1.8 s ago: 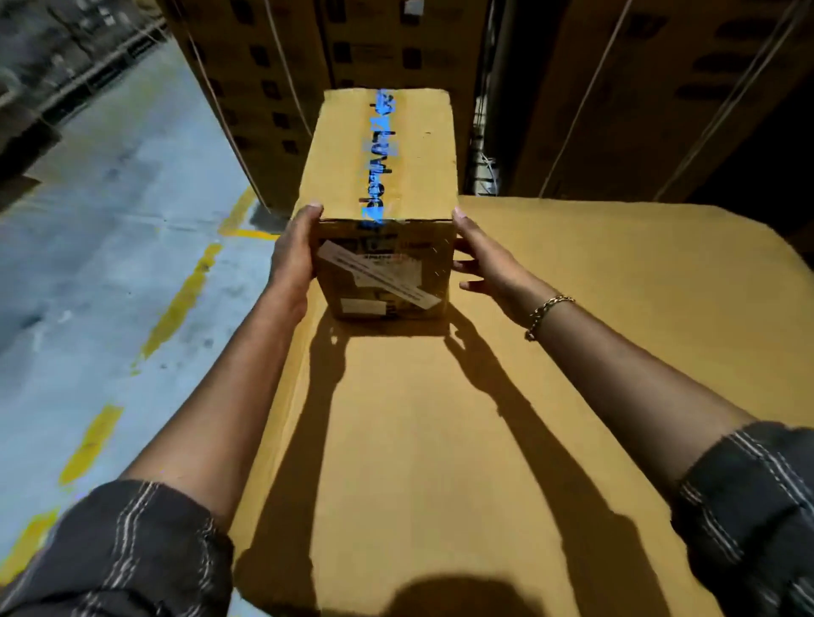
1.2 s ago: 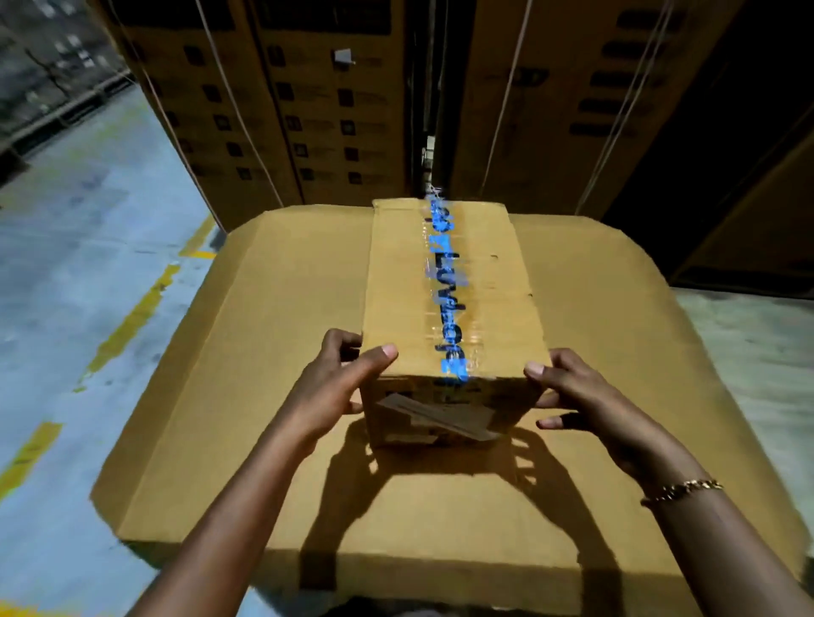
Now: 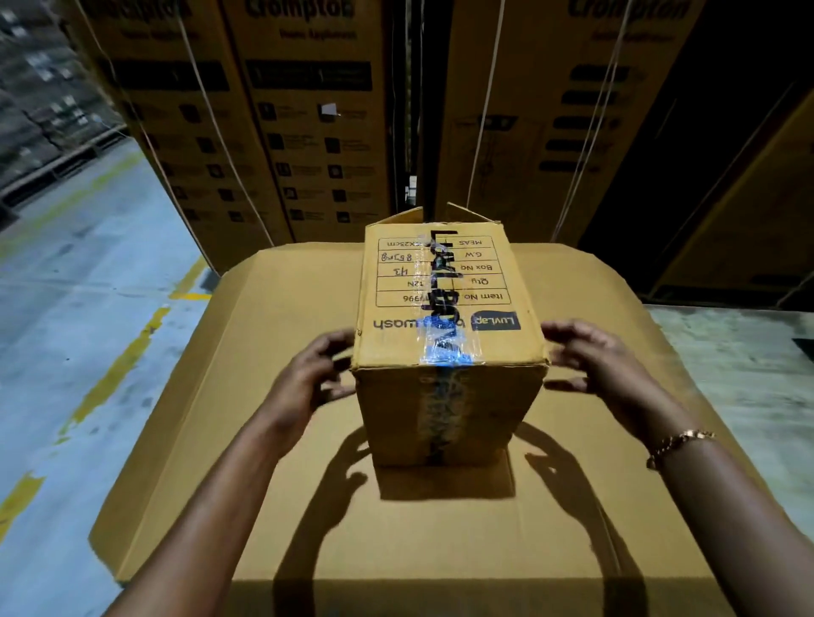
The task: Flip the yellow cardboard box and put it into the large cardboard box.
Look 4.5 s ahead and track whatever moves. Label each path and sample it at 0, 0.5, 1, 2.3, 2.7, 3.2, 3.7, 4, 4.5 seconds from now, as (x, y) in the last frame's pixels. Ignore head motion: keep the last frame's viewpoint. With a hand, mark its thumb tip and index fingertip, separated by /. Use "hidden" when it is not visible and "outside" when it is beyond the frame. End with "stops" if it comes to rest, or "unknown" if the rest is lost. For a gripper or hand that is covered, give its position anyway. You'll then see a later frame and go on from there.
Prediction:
small yellow cardboard box: (444, 341) (452, 298) (447, 358) outside outside outside outside outside outside
left hand: (342, 371)/(362, 336) (392, 324)/(374, 275) (374, 324)/(373, 325) outside outside outside outside outside outside
right hand: (553, 341)/(537, 327) (509, 316)/(528, 276) (548, 330)/(535, 328) outside outside outside outside outside outside

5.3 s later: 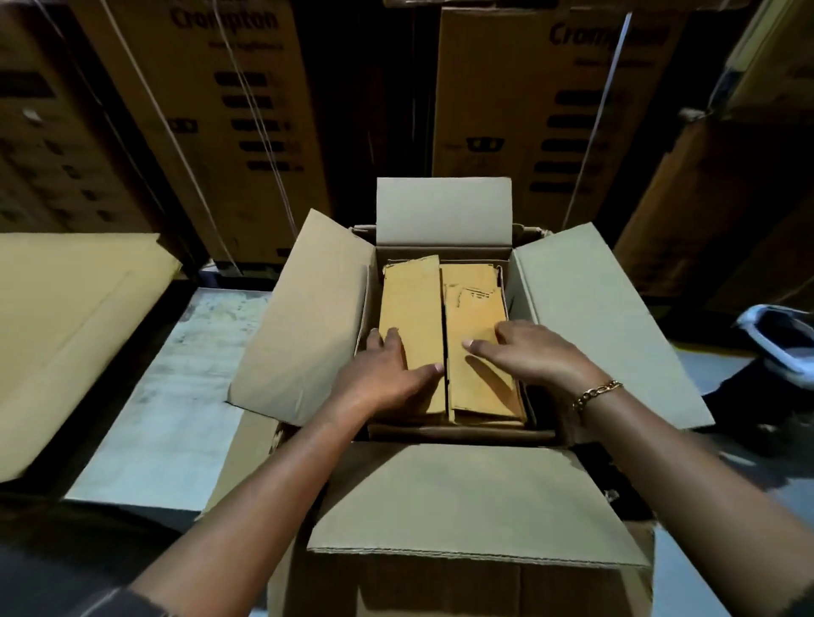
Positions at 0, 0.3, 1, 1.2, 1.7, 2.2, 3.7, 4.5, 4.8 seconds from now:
small yellow cardboard box: (445, 341) (446, 348) (447, 346) (448, 347) (445, 345) (452, 373) (446, 347) (446, 335) (448, 336)
left hand: (440, 363)/(393, 324) (449, 389)/(398, 336) (352, 336)/(340, 309) (355, 343)/(333, 309) (397, 369)/(381, 347) (415, 445)/(399, 400) (403, 255)/(394, 245) (419, 282)/(400, 245) (428, 307)/(409, 267)
right hand: (462, 340)/(494, 348) (438, 375)/(492, 353) (538, 345)/(555, 313) (545, 356)/(564, 312) (500, 363)/(521, 399) (501, 454)/(495, 425) (482, 257)/(490, 246) (472, 346)/(482, 310) (489, 387)/(490, 349)

